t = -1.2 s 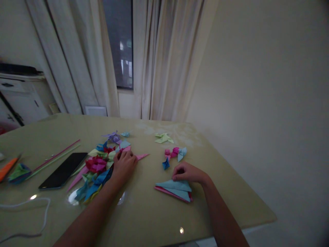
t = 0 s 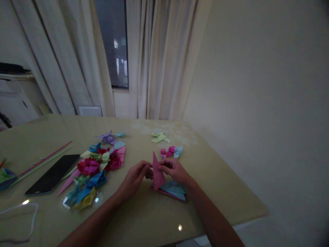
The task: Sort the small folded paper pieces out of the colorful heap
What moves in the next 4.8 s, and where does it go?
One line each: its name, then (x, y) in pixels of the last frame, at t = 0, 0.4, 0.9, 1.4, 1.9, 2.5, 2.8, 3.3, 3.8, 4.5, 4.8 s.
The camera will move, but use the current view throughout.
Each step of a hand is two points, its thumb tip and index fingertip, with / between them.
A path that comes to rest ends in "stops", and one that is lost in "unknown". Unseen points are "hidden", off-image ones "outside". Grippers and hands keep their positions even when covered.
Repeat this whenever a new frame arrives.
pink paper plane: (157, 173) (162, 181) (164, 176) (169, 178) (171, 188) stops
pink paper plane: (121, 154) (121, 154) (121, 154) (121, 154) (121, 154) (121, 154) (121, 154) (121, 154) (121, 154) (136, 157) (141, 156)
small red folded paper: hidden hidden hidden hidden hidden (135, 152) (151, 166) (153, 172) (174, 159) (168, 165) (167, 165)
pink origami piece: hidden hidden hidden hidden hidden hidden (118, 152) (118, 152) (118, 152) (127, 153) (136, 153)
left hand: (150, 167)/(153, 167) (154, 175)/(154, 176) (149, 166)/(148, 166) (122, 160)/(119, 158) (122, 157)/(123, 157) (131, 151)/(130, 147) (148, 165)/(148, 162) (150, 168)/(151, 167) (133, 164)/(132, 160) (126, 164)/(134, 156) (132, 161)/(137, 157)
right hand: (157, 168)/(157, 170) (154, 174)/(154, 177) (158, 172)/(159, 174) (164, 174)/(165, 175) (167, 184)/(166, 182) (169, 185)/(167, 186) (164, 183)/(164, 172) (153, 170)/(154, 168) (171, 159)/(173, 159) (166, 164)/(173, 167) (163, 162)/(166, 162)

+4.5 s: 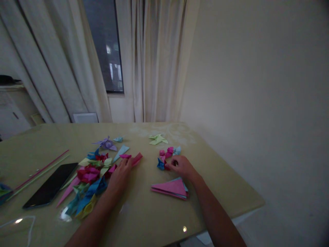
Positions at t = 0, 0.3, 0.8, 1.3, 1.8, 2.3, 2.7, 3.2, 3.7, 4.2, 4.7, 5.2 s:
pink paper plane: (135, 160) (140, 158) (161, 165) (175, 187) stops
pink origami piece: (126, 157) (135, 156) (139, 154) (139, 154) (137, 150) (151, 152) (155, 153) stops
light blue paper plane: (121, 152) (121, 152) (121, 152) (121, 152) (121, 152) (121, 152) (121, 152) (120, 150) (131, 154) (144, 150) (173, 179) (170, 181)
pale green origami piece: hidden hidden hidden hidden hidden hidden hidden hidden hidden (108, 164) (108, 164) (124, 163)
left hand: (126, 167)/(134, 159) (132, 164)/(136, 160) (152, 172)/(154, 171) (161, 182)/(164, 177) (138, 161)/(138, 150) (145, 161)/(151, 155) (129, 161)/(128, 159) (121, 158)/(117, 154) (121, 159)/(124, 162) (136, 160)/(137, 160) (163, 186)/(162, 184) (116, 158)/(116, 155)
right hand: (165, 165)/(172, 167) (162, 162)/(165, 162) (162, 168)/(165, 170) (167, 171)/(167, 168) (171, 153)/(173, 158) (170, 153)/(172, 158) (180, 148)/(180, 151) (178, 148)/(179, 152) (177, 149)/(177, 152) stops

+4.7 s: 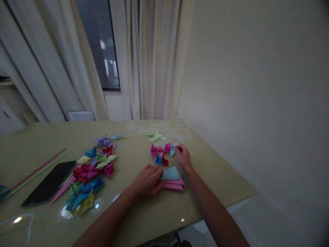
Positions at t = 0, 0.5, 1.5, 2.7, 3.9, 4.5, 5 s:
pale green origami piece: (106, 161) (123, 160) (156, 156) (179, 149) (181, 145) stops
magenta origami piece: hidden hidden (108, 152) (124, 157) (168, 156) (164, 156) (164, 156)
dark red origami piece: (108, 169) (108, 169) (108, 169) (108, 169) (108, 169) (103, 164) (146, 159)
left hand: (162, 181)/(161, 179) (114, 156)/(114, 153) (153, 161)/(156, 161) (123, 157)/(124, 156) (130, 161)/(137, 158) (119, 159)/(123, 159) (130, 154)/(131, 150)
right hand: (175, 146)/(174, 148) (174, 146)/(174, 149) (160, 160)/(160, 155) (182, 144)/(182, 142) (170, 154)/(170, 157) stops

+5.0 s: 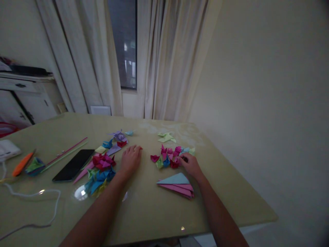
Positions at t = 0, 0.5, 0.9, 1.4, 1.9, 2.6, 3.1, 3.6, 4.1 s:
pink origami piece: (163, 150) (163, 150) (163, 150) (163, 150) (163, 150) (164, 151) (163, 143) (155, 147) (155, 147)
light blue origami piece: (186, 151) (186, 151) (186, 151) (186, 151) (186, 151) (186, 151) (170, 143) (168, 146) (168, 146)
pale green origami piece: (192, 151) (192, 151) (192, 151) (192, 151) (192, 151) (190, 154) (182, 150) (175, 147) (175, 147)
green origami piece: (159, 163) (159, 163) (159, 163) (159, 163) (159, 163) (159, 163) (159, 163) (165, 162) (167, 162)
small red folded paper: (140, 148) (159, 161) stops
red origami piece: (122, 144) (123, 143) (143, 150) (162, 156) stops
left hand: (141, 151)/(142, 147) (130, 147)/(129, 140) (140, 150)/(144, 149) (118, 167)/(115, 157) (153, 152)/(155, 150) (163, 152)/(162, 152) (163, 145)/(160, 141) (163, 166)/(164, 154) (131, 158)/(129, 157)
right hand: (178, 157)/(178, 160) (179, 156)/(179, 159) (178, 157)/(177, 160) (176, 154)/(175, 156) (181, 152)/(179, 158) (190, 147)/(192, 146) (167, 145)/(168, 140) (167, 163)/(167, 156) (171, 163)/(172, 154)

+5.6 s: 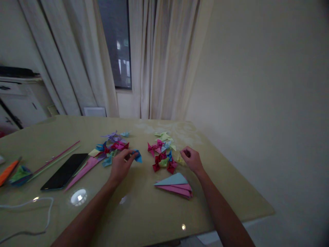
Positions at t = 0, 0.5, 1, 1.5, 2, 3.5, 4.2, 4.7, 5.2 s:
blue origami piece: (137, 156) (161, 166) (180, 149) stops
blue origami piece: (126, 154) (126, 154) (130, 155) (157, 165) (175, 152) (174, 157) stops
light green origami piece: (111, 155) (111, 155) (111, 155) (111, 155) (115, 153) (178, 149) (173, 147) stops
magenta origami flower: (119, 145) (119, 145) (119, 145) (119, 145) (119, 145) (119, 145) (158, 164) (165, 157) (191, 151)
teal origami piece: (107, 162) (107, 162) (107, 162) (107, 162) (107, 162) (107, 162) (107, 162) (107, 162) (126, 160)
left hand: (137, 154)/(136, 155) (152, 161)/(153, 157) (130, 156)/(131, 153) (156, 169)/(157, 161) (114, 155)/(114, 153) (121, 156)/(121, 155) (152, 166)/(153, 167) (149, 164)/(151, 157) (130, 160)/(129, 154)
right hand: (179, 151)/(182, 156) (164, 161)/(164, 161) (185, 145)/(185, 148) (160, 165)/(160, 164) (179, 150)/(178, 152) (181, 148)/(182, 151) (161, 170)/(160, 160) (169, 159)/(168, 158) (192, 150)/(192, 148)

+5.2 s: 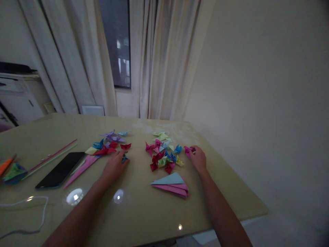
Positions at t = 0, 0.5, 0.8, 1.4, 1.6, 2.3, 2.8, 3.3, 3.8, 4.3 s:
teal origami piece: (124, 158) (141, 160) (156, 166) (175, 149) hidden hidden hidden hidden hidden hidden
small red folded paper: (126, 146) (126, 146) (126, 146) (129, 153) (139, 157) (163, 154) hidden hidden hidden hidden
large red origami piece: (104, 151) (104, 151) (104, 151) (104, 151) (104, 151) (107, 149) (141, 160) (165, 156) (182, 145) (178, 144)
pale yellow folded paper: hidden hidden hidden hidden hidden hidden (103, 155) (103, 155) (112, 155) (121, 155)
left hand: (127, 159)/(127, 153) (140, 162)/(142, 156) (153, 169)/(156, 162) (129, 154)/(130, 154) (139, 159)/(140, 158) (115, 151)/(113, 146) (142, 162)/(143, 147) (137, 157)/(137, 145) (124, 155)/(123, 153) (129, 152)/(127, 150)
right hand: (190, 149)/(190, 148) (166, 157)/(165, 154) (160, 165)/(159, 165) (174, 150)/(173, 151) (167, 156)/(167, 155) (170, 153)/(168, 152) (162, 160)/(160, 156) (169, 154)/(170, 154) (185, 145)/(184, 145) (181, 144)/(181, 144)

